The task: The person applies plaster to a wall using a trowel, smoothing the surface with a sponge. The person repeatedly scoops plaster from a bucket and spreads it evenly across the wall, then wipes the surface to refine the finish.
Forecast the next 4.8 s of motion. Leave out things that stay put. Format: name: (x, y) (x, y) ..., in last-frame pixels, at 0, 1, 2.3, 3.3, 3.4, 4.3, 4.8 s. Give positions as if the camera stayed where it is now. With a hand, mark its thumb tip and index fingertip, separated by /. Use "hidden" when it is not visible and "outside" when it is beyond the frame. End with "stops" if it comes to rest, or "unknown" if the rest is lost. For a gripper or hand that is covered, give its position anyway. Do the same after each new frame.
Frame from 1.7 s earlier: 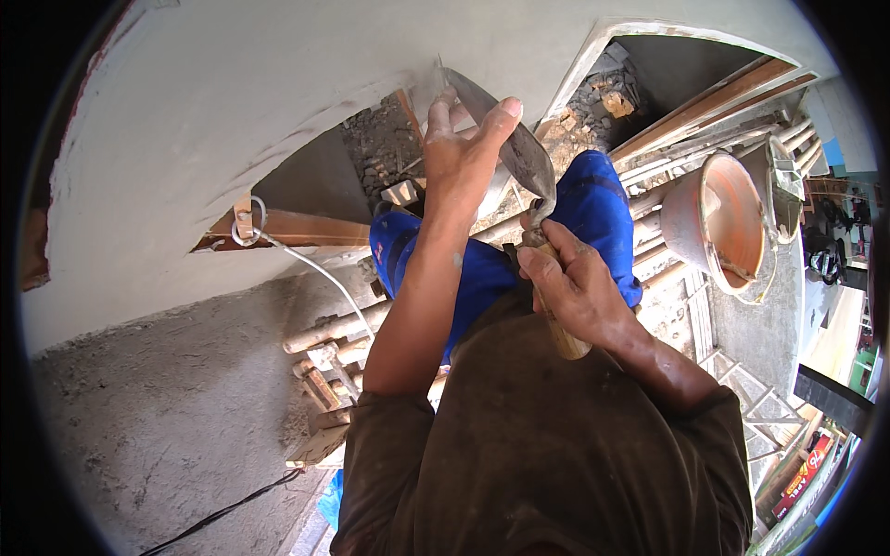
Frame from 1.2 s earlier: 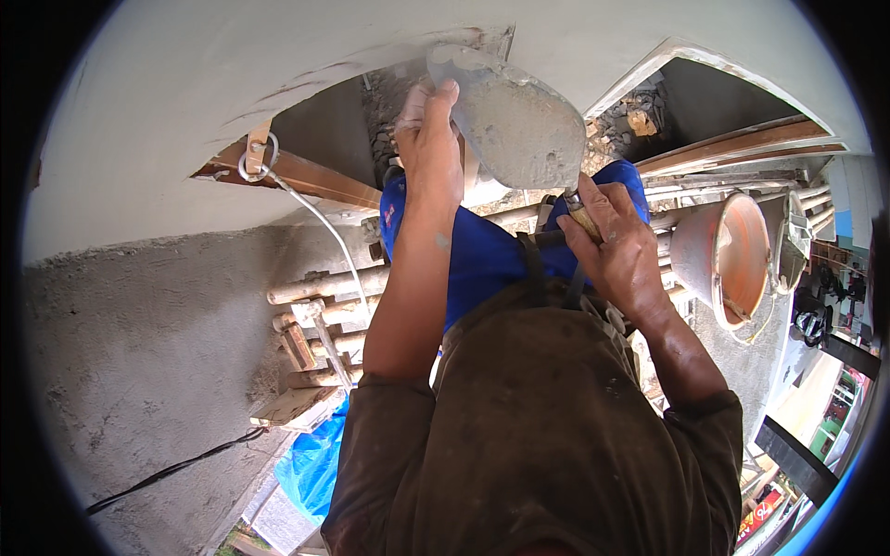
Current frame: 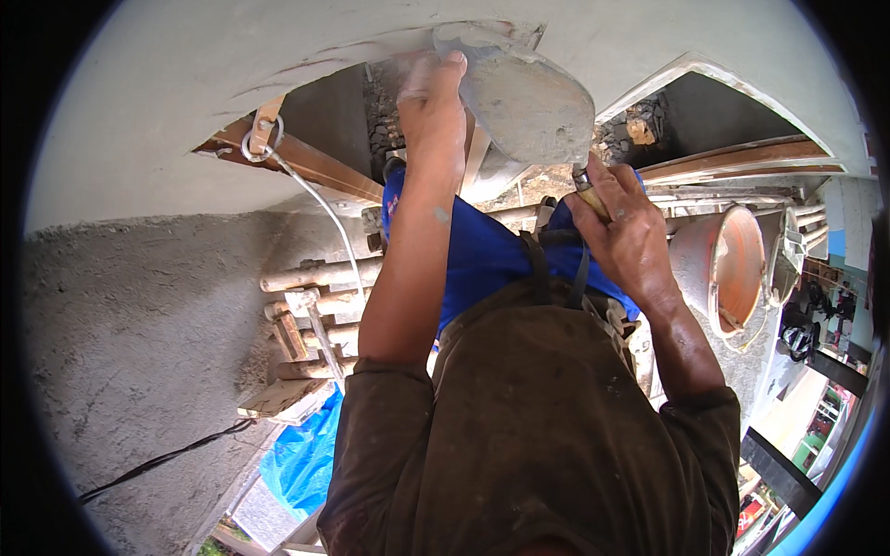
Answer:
metal trowel with wooden handle: (533, 111) (539, 107) (586, 115) (592, 130) (593, 128) (568, 149) (664, 223)
left hand: (461, 53)/(464, 57) (465, 54)/(471, 55) (532, 55)/(531, 54) (546, 68)/(545, 72) (546, 64)/(544, 68) (517, 91)/(519, 96) (502, 124)/(504, 131)
right hand: (577, 203)/(589, 154) (583, 198)/(591, 149) (622, 202)/(635, 161) (615, 221)/(629, 179) (615, 219)/(628, 177) (595, 231)/(605, 196) (653, 267)/(665, 257)

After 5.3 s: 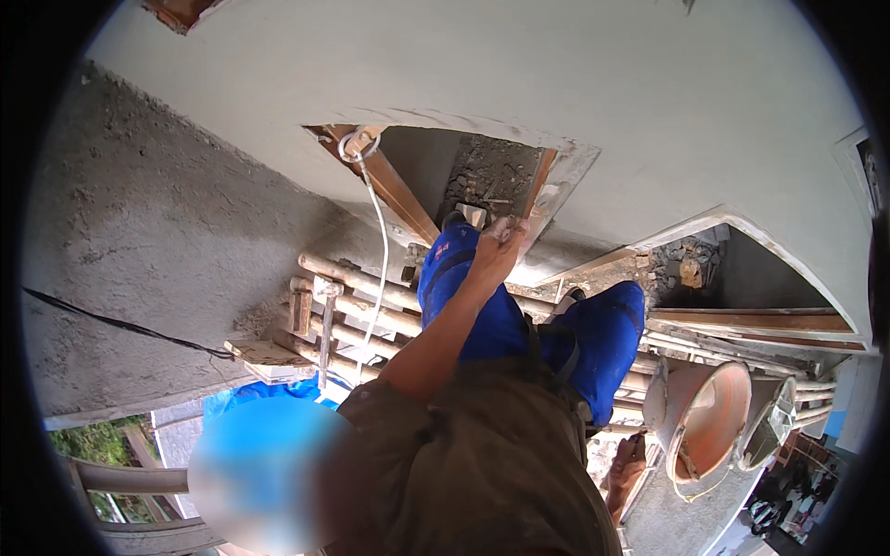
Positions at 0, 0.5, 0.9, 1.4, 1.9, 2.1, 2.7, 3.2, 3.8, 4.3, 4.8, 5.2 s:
metal trowel with wooden handle: (653, 311) (626, 233) (484, 147) (501, 205) (551, 225) (560, 236) (545, 244) (528, 237) (532, 241) (539, 245) (530, 246) (532, 248)
left hand: (525, 223)/(525, 229) (351, 312)/(337, 311) (380, 319)/(362, 313) (381, 321)/(362, 312) (320, 128)/(292, 128) (320, 123)/(292, 123) (310, 121)/(291, 122) (314, 122)/(294, 121) (305, 126)/(290, 122) (300, 121)/(292, 121) (290, 136)/(290, 133) (307, 129)/(297, 121)
right hand: (628, 444)/(632, 437) (612, 315)/(617, 294) (484, 228)/(482, 203) (499, 269)/(509, 249) (550, 298)/(558, 284) (557, 307)/(568, 292) (551, 313)/(561, 299) (534, 306)/(546, 293) (539, 309)/(551, 299) (546, 312)/(555, 301) (538, 313)/(547, 300) (540, 316)/(550, 302)

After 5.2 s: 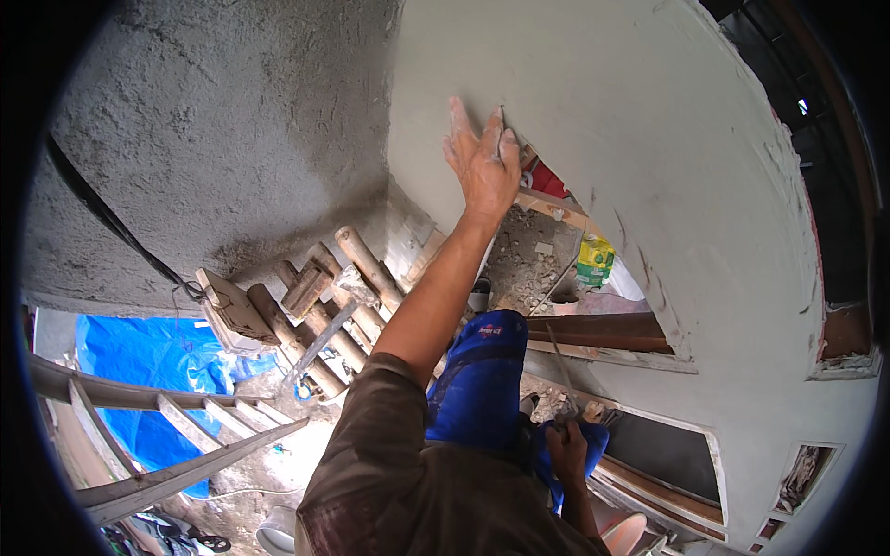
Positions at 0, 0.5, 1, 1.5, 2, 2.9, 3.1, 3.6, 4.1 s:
metal trowel with wooden handle: (562, 370) (558, 370) (589, 362) (615, 362) (638, 408) (572, 490) (554, 489) (580, 503) (580, 503)
left hand: (510, 139)/(501, 117) (474, 118)/(471, 110) (470, 291)/(459, 276) (403, 471)/(383, 427) (412, 485)/(399, 435) (512, 378)/(515, 346) (529, 382)/(534, 353) (525, 371)/(531, 345) (518, 381)/(520, 351)
right hand: (549, 433)/(558, 424) (546, 431)/(553, 426) (567, 409)/(570, 400) (599, 402)/(602, 398) (614, 435)/(620, 431) (546, 511)/(549, 514) (531, 509)/(531, 511) (545, 523)/(550, 523) (557, 537)/(561, 531)

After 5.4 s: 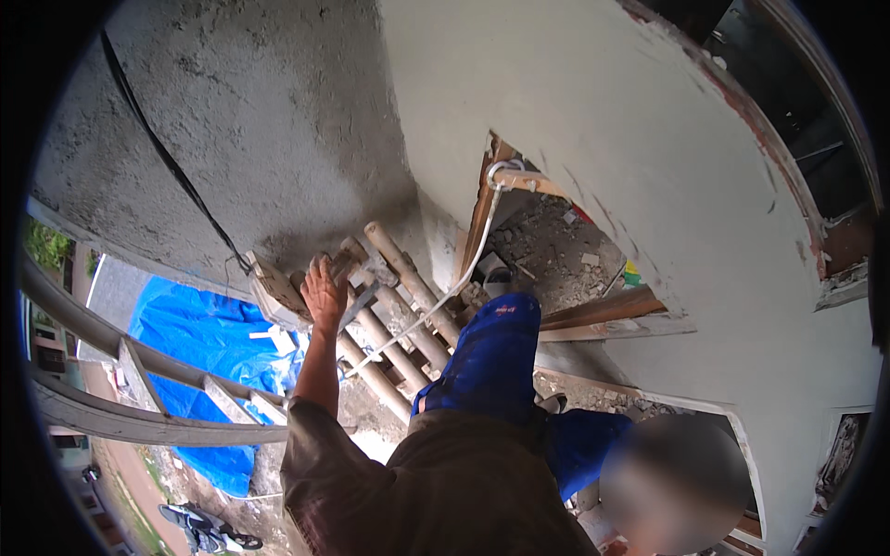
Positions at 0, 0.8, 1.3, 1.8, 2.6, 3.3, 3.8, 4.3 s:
wooden float with yellow sponge pad: (338, 267) (377, 192) (538, 177) (591, 418) (611, 162) (617, 139) (663, 210) (693, 343)
left hand: (345, 275)/(323, 256) (364, 188)/(372, 178) (539, 158)/(546, 158) (603, 432)/(605, 406) (631, 169)/(606, 165) (634, 142)/(616, 147) (681, 223)/(658, 209) (691, 363)/(689, 342)
right hand: (664, 499)/(665, 497) (701, 504)/(697, 504) (731, 491)/(737, 488) (610, 435)/(621, 406) (629, 445)/(627, 435) (626, 456)/(623, 447) (629, 462)/(625, 453) (634, 467)/(629, 458)

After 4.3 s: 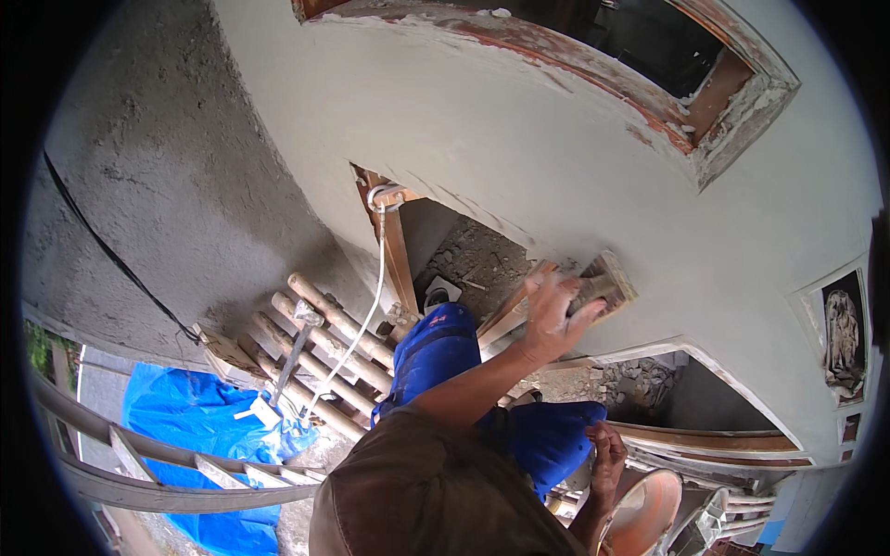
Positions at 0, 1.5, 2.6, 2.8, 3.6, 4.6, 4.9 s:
wooden float with yellow sponge pad: (598, 288) (241, 101) (318, 166) (280, 51) hidden outside outside
left hand: (598, 307)/(583, 287) (234, 101)/(238, 109) (306, 196)/(312, 173) (347, 194)/(327, 168) (344, 320)/(328, 315) stops
right hand: (602, 432)/(597, 424) (518, 359)/(518, 362) (315, 188)/(333, 153) (275, 74)/(297, 19) unknown

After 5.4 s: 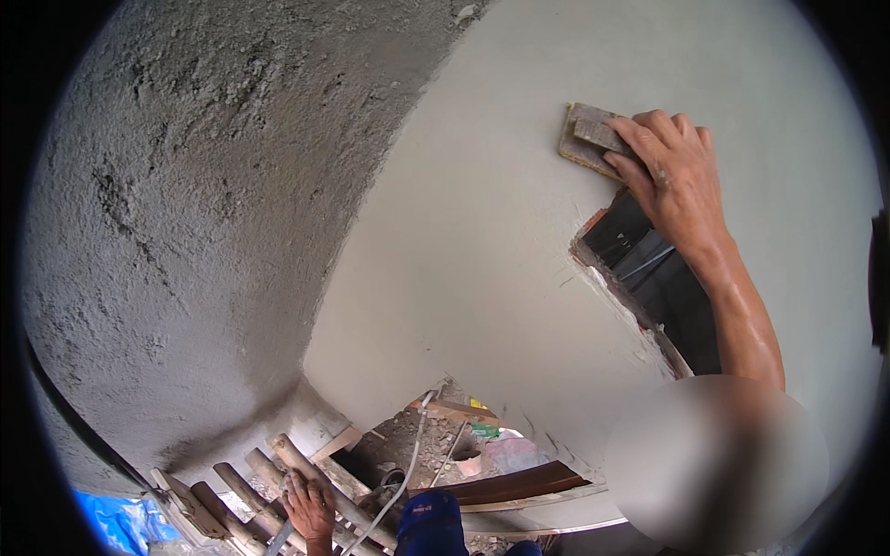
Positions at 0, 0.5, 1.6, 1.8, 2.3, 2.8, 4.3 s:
wooden float with yellow sponge pad: (606, 143) (599, 21) (488, 187) (533, 71) (545, 169) (695, 152) (743, 328)
right hand: (623, 128)/(622, 95) (586, 42)/(588, 17) (502, 188)/(492, 166) (536, 96)/(535, 66) (580, 163)/(577, 130) (707, 150)/(715, 122) (742, 330)/(760, 279)

